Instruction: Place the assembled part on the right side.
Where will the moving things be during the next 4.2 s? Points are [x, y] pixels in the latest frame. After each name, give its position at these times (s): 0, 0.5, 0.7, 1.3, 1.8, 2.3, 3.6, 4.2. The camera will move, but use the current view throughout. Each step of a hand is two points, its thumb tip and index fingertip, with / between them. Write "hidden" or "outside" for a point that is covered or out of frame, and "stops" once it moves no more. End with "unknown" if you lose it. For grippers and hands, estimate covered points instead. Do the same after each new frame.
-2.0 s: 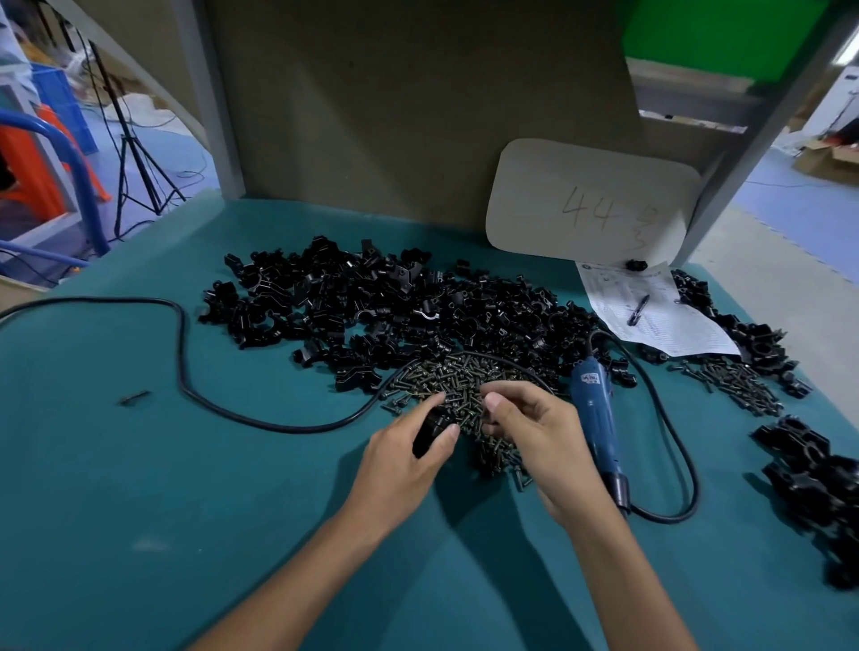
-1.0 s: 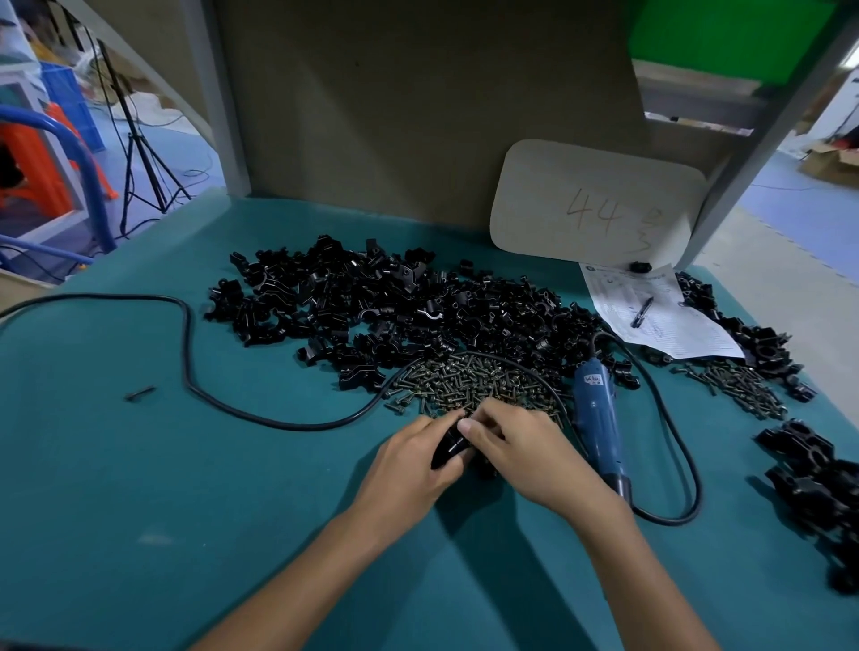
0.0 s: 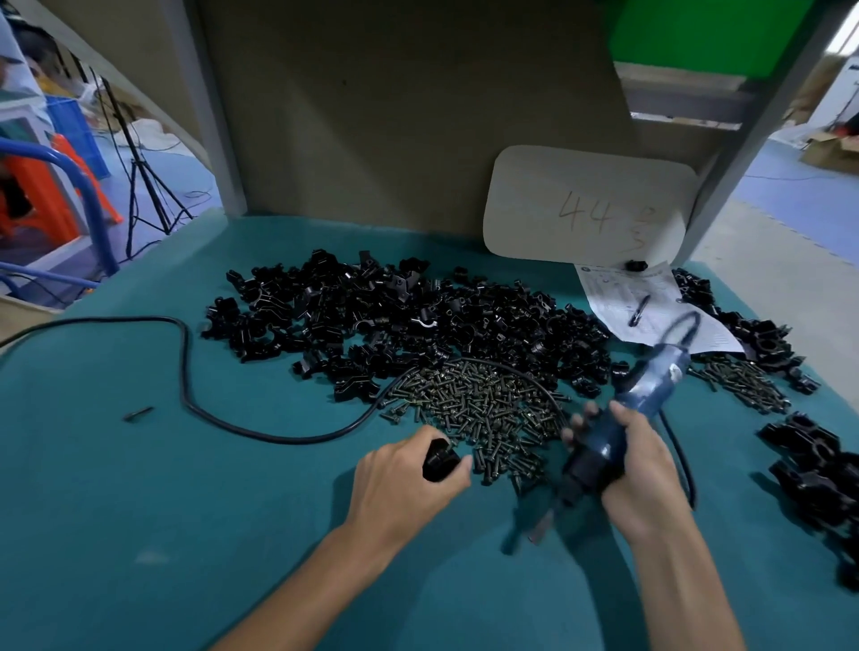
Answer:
blue electric screwdriver: [621, 421] [587, 435] [587, 437] [593, 451] [588, 437] [584, 439] [579, 438] [626, 448]
black plastic clamp assembly: [440, 460] [449, 483] [452, 486] [455, 491] [455, 491] [455, 492] [454, 495] [451, 474]
small dark metal screw: [463, 464] [465, 485] [468, 481] [468, 486] [469, 487] hidden hidden hidden
left hand: [473, 460]/[446, 457] [467, 492]/[454, 481] [467, 491]/[451, 484] [465, 499]/[445, 489] [465, 499]/[446, 490] [464, 497]/[446, 488] [469, 497]/[448, 495] [479, 476]/[451, 470]
right hand: [600, 402]/[596, 404] [638, 397]/[596, 401] [638, 401]/[598, 403] [644, 404]/[609, 422] [633, 387]/[600, 404] [611, 394]/[595, 408] [611, 388]/[589, 404] [598, 406]/[627, 422]

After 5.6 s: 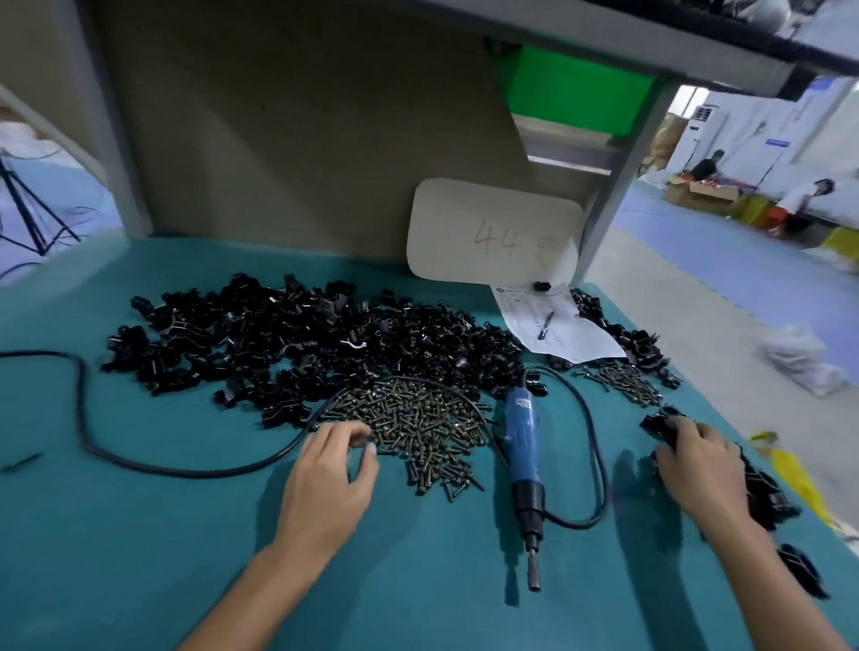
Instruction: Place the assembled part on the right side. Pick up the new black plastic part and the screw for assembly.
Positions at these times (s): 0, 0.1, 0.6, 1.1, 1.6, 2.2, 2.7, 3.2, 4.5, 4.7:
black plastic clamp piece: hidden hidden [276, 399] [354, 409] [372, 447] [375, 453] [370, 452] [371, 452] [378, 445] [377, 444]
black plastic clamp piece: hidden hidden [465, 377] [448, 398] [409, 448] [405, 440] [392, 437] stops
left hand: [370, 448]/[370, 437] [336, 429]/[334, 406] [287, 400]/[280, 390] [356, 421]/[362, 390] [386, 446]/[384, 418] [395, 448]/[390, 424] [392, 450]/[388, 433] [391, 450]/[385, 428] [388, 449]/[378, 418] [387, 448]/[380, 416]
right hand: [667, 447]/[676, 430] [622, 423]/[633, 404] [472, 386]/[466, 378] [444, 397]/[448, 385] [413, 433]/[404, 418] [407, 431]/[393, 413] [398, 440]/[392, 426] [397, 438]/[388, 423] [394, 449]/[389, 438] [392, 448]/[389, 438]

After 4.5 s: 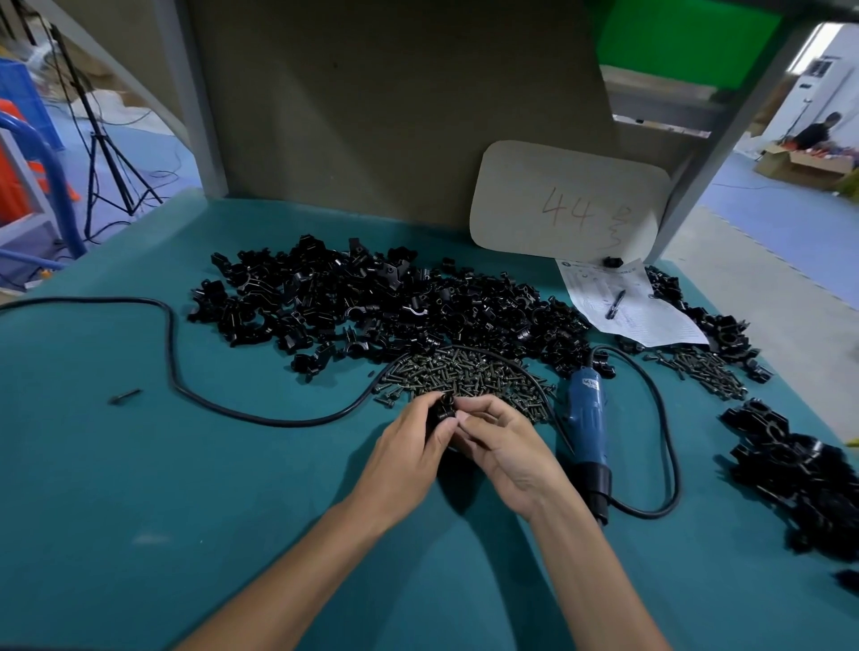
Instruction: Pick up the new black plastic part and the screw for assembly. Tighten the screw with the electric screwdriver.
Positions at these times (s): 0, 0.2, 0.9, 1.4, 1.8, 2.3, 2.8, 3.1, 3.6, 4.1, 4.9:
blue electric screwdriver: [591, 454] [591, 454] [591, 454] [591, 454] [591, 454] [591, 454] [591, 454] [591, 454] [596, 444] [586, 403] [574, 395]
black plastic clamp piece: [440, 412] [440, 410] [442, 414] [444, 415] [438, 411] [439, 412] [442, 413] [445, 415] [443, 417] [448, 421] [449, 428]
small dark metal screw: hidden hidden hidden hidden [488, 451] [479, 413] [460, 406] [460, 403] [463, 410] [465, 417] [461, 429]
left hand: [451, 417]/[440, 386] [450, 416]/[442, 384] [455, 417]/[445, 385] [457, 419]/[446, 388] [450, 416]/[440, 387] [454, 418]/[444, 387] [455, 419]/[447, 390] [458, 423]/[450, 393] [458, 424]/[451, 399] [464, 428]/[454, 402] [467, 434]/[459, 432]
right hand: [456, 417]/[452, 406] [454, 416]/[452, 406] [456, 421]/[455, 410] [456, 422]/[457, 411] [483, 458]/[487, 446] [488, 410]/[479, 409] [467, 406]/[456, 405] [463, 395]/[470, 426] [585, 403]/[594, 409] [625, 363]/[606, 378] [614, 351]/[588, 367]

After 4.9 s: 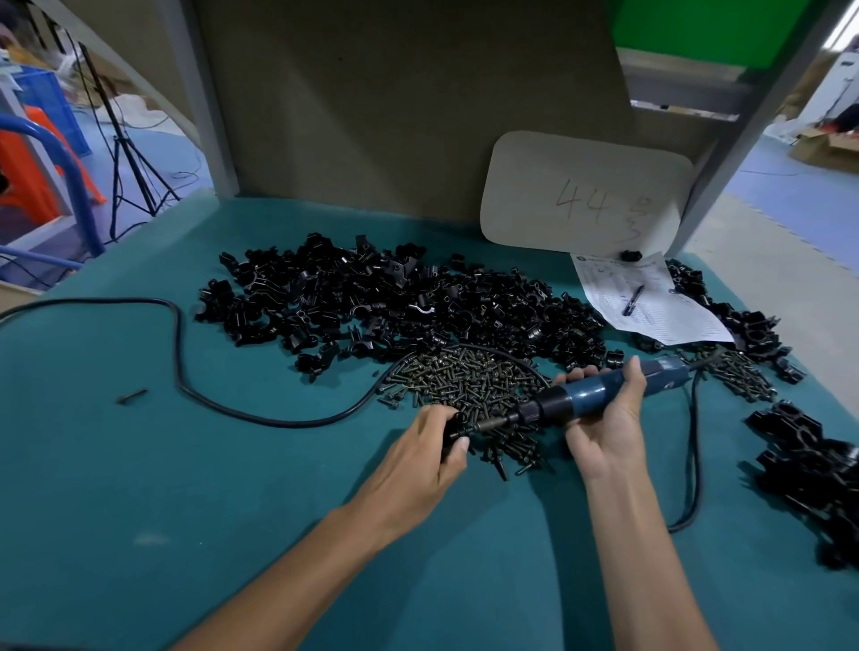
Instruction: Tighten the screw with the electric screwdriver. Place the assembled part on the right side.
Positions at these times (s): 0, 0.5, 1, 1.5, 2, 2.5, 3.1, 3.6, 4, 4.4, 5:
blue electric screwdriver: [584, 397] [581, 397] [585, 399] [579, 388] [578, 380] [586, 383] [624, 465] stops
small dark metal screw: [464, 432] [462, 432] [461, 428] [459, 427] [456, 425] [458, 424] [458, 417] stops
left hand: [470, 437]/[463, 435] [469, 437]/[458, 437] [466, 436]/[459, 430] [464, 433]/[454, 433] [461, 429]/[450, 433] [460, 429]/[452, 432] [459, 426]/[453, 421] [459, 433]/[454, 411] stops
right hand: [627, 351]/[601, 368] [622, 354]/[596, 368] [611, 358]/[608, 373] [604, 345]/[609, 364] [597, 329]/[627, 350] [596, 340]/[626, 361] [610, 415]/[659, 393] [463, 415]/[453, 412] [469, 421]/[463, 412] [470, 423]/[463, 413] [472, 420]/[461, 406]

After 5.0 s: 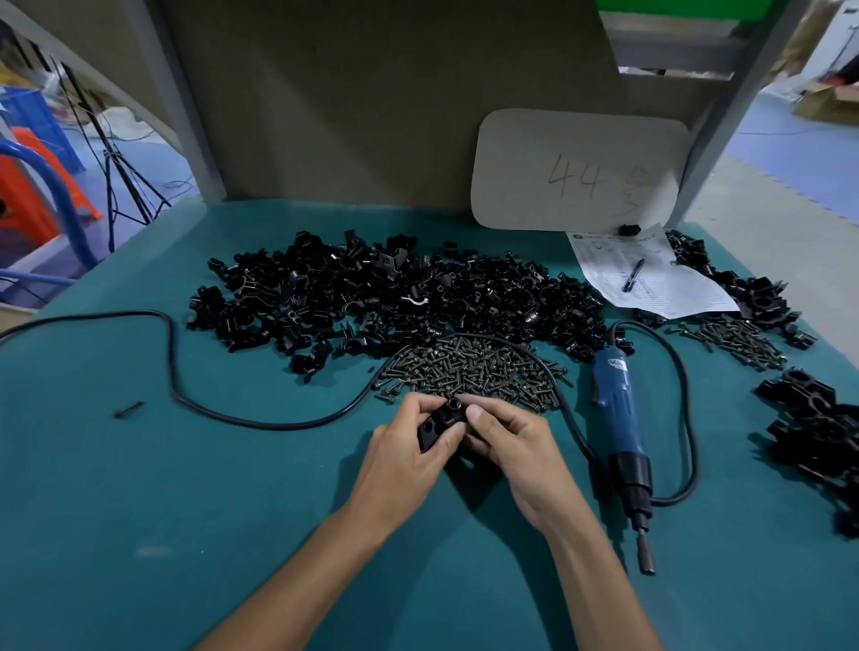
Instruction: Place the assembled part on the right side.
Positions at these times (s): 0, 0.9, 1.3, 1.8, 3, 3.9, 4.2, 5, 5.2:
right hand: [469, 411]/[456, 397] [472, 412]/[464, 405] [473, 400]/[466, 411] [593, 417]/[650, 393] [468, 419]/[462, 410] stops

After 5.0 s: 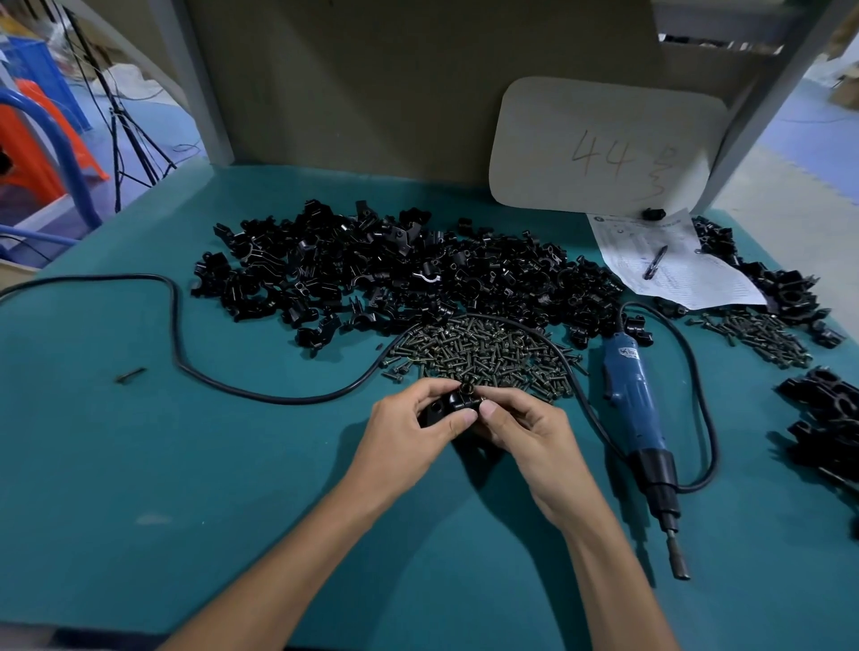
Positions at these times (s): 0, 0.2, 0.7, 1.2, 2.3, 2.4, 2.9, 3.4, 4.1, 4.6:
blue electric screwdriver: [647, 439] [647, 439] [647, 439] [647, 439] [614, 372] [606, 373] [596, 373] stops
small dark metal screw: [468, 384] [469, 384] hidden hidden [472, 405] [470, 406] [478, 408] [476, 408] hidden hidden
right hand: [483, 403]/[471, 388] [483, 400]/[475, 389] [481, 390]/[474, 398] [514, 373]/[514, 374] [658, 326]/[644, 346] [650, 326]/[635, 348] [641, 330]/[617, 342] [634, 330]/[624, 350] [637, 341]/[630, 356] [636, 339]/[630, 353]

